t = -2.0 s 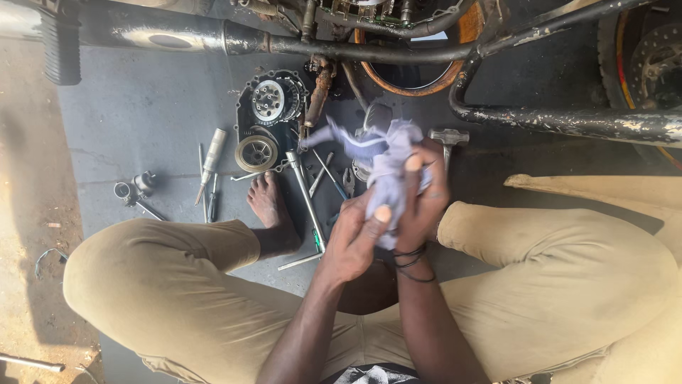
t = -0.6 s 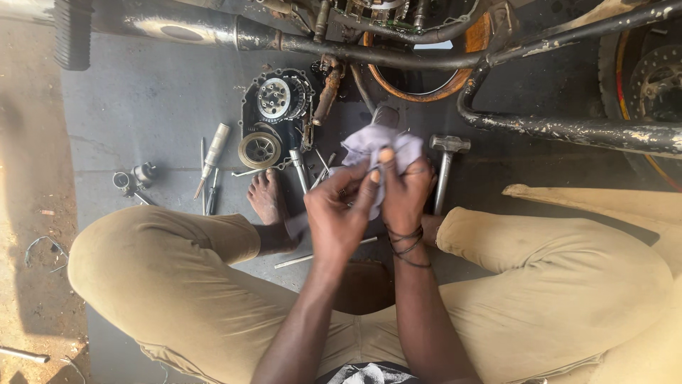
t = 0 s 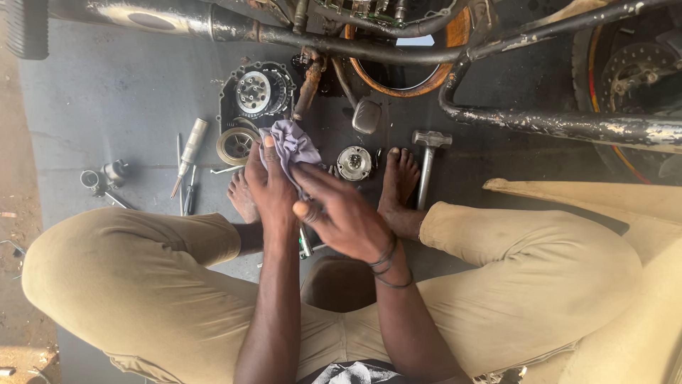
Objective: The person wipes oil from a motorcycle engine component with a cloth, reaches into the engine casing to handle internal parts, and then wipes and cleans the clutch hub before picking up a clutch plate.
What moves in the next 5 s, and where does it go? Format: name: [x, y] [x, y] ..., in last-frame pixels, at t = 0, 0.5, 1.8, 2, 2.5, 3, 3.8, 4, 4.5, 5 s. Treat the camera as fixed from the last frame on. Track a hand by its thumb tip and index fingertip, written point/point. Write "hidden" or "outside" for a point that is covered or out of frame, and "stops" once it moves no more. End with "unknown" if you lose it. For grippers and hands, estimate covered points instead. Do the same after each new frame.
light purple cloth: [292, 149] [324, 167] [334, 136] [340, 151] [341, 132] [321, 142] [317, 148] [315, 144] [394, 113] [379, 129]
left hand: [270, 139]/[285, 137] [326, 153]/[335, 139] [351, 173]/[342, 150] [337, 164]/[332, 162] [342, 164]/[314, 133] [322, 157]/[316, 149] [300, 150]/[305, 150] [306, 147]/[305, 151] [440, 206]/[411, 133] [327, 24]/outside
right hand: [295, 206]/[296, 161] [324, 173]/[320, 154] [341, 167]/[344, 144] [330, 177]/[343, 163] [349, 166]/[342, 130] [336, 176]/[328, 169] [320, 161]/[316, 160] [325, 156]/[325, 161] [418, 129]/[418, 122] [401, 134]/[406, 127]

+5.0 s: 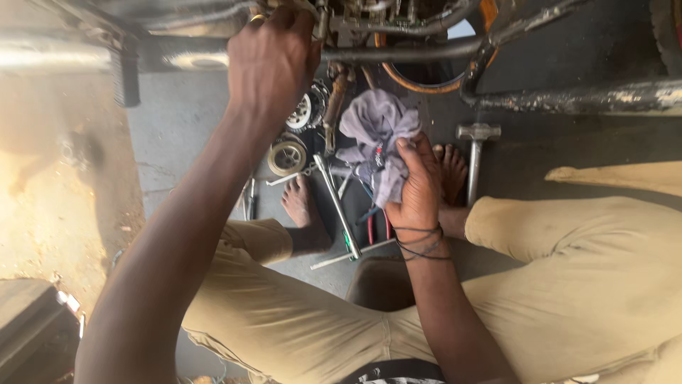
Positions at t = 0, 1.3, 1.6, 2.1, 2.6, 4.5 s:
light purple cloth: [378, 139] [354, 153] [349, 154] [343, 157] [340, 158] [357, 153]
clutch basket with ring gear: hidden outside [354, 4] [347, 22] [350, 28] [246, 102]
left hand: [316, 47]/[304, 12] [309, 3]/[301, 8] [313, 7]/[305, 5] [320, 17]/[307, 20] [320, 26]/[310, 21] [223, 86]/[219, 88]
right hand: [402, 141]/[406, 134] [381, 154]/[380, 137] [377, 152]/[372, 135] [370, 154]/[370, 147] [364, 155]/[364, 148] [388, 144]/[380, 122]

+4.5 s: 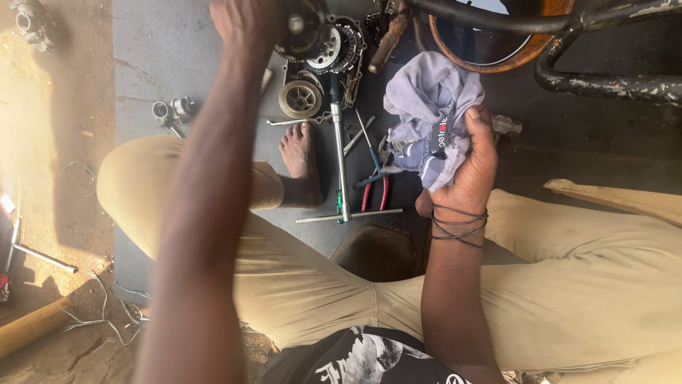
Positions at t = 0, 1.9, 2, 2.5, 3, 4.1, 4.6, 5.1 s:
light purple cloth: [432, 115] [456, 108] [456, 108] [488, 101] [490, 101] [386, 138] [390, 132] [396, 137]
clutch basket with ring gear: [297, 26] [291, 51] stops
left hand: outside/[264, 0] outside outside [346, 22]/[332, 26] [329, 43]/[324, 41] [363, 125]/[380, 112] [367, 116]/[387, 106] [371, 127]/[392, 114]
right hand: [475, 114]/[468, 87] [505, 108]/[495, 94] [505, 112]/[496, 89] [535, 110]/[523, 89] [544, 104]/[529, 90] outside outside outside

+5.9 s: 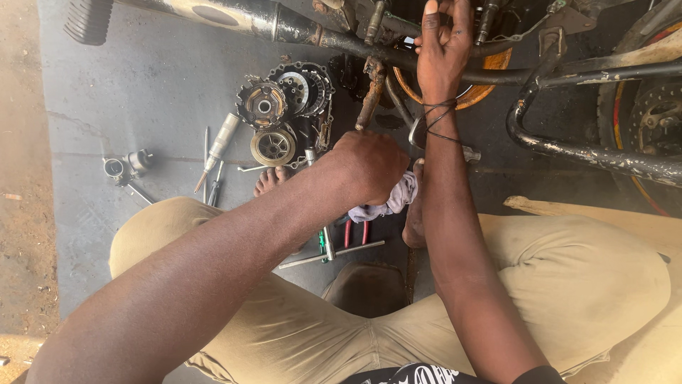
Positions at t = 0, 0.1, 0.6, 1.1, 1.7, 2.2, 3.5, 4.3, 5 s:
light purple cloth: [390, 196] [390, 196] [390, 196] [393, 195] [397, 196] [392, 196] [395, 193] [396, 193] [409, 175]
left hand: [367, 187]/[380, 176] [365, 188]/[378, 177] [368, 184]/[378, 175] [372, 188]/[383, 178] [378, 183]/[390, 170] [376, 183]/[387, 172] [376, 182]/[387, 171] [378, 181]/[391, 168] [393, 168]/[396, 146]
right hand: [430, 9]/outside [431, 8]/outside [418, 7]/outside [409, 18]/[442, 7] [412, 29]/[435, 23] outside [399, 19]/outside [418, 31]/outside [424, 42]/[446, 16]

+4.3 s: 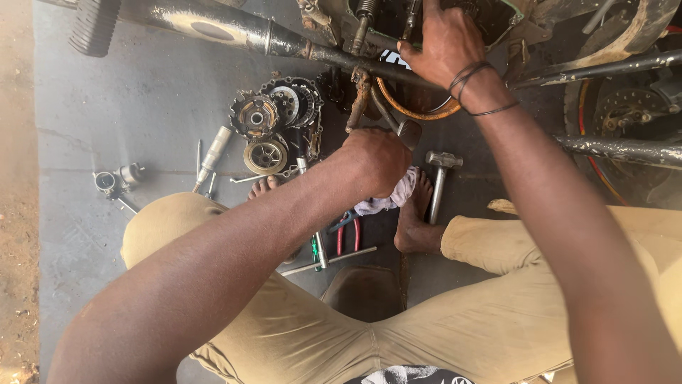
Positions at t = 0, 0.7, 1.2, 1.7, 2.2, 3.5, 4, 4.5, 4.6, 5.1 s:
light purple cloth: [392, 192] [404, 174] [379, 113] [374, 113] [383, 115] [399, 106] stops
left hand: [375, 181]/[386, 169] [389, 168]/[390, 148] [387, 81]/[382, 32] [391, 87]/[362, 66] [385, 64]/[374, 31] [415, 55]/outside [409, 58]/outside [410, 59]/[407, 4] stops
right hand: [404, 44]/[432, 6] [409, 54]/[428, 30] [410, 50]/outside [403, 35]/outside [424, 31]/[438, 19] [427, 29]/outside [424, 38]/outside [422, 38]/outside [421, 39]/outside [418, 43]/outside

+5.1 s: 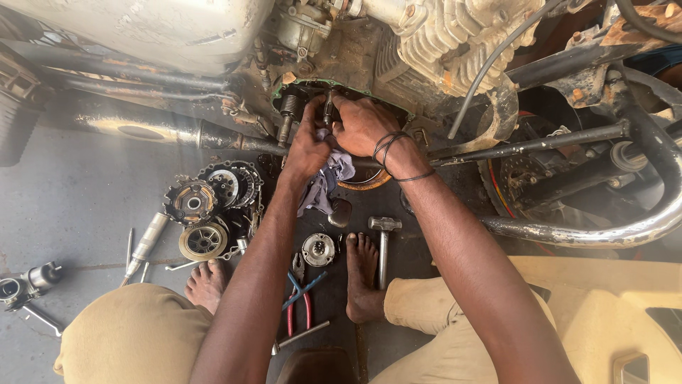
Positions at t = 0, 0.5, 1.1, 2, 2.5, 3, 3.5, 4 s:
light purple cloth: [326, 176] [326, 178] [323, 174] [322, 169] [325, 170] [325, 170] [327, 162] [332, 173]
left hand: [336, 137]/[323, 96] [330, 139]/[324, 100] [328, 133]/[324, 107] [332, 123]/[324, 113] [331, 124]/[326, 115] [334, 123]/[323, 110] [335, 121]/[326, 113] [338, 129]/[316, 120]
right hand: [337, 127]/[336, 92] [327, 137]/[336, 94] [328, 133]/[338, 111] [341, 120]/[335, 103] [340, 120]/[323, 102] [341, 119]/[324, 102] [344, 120]/[323, 105] [340, 127]/[327, 115]

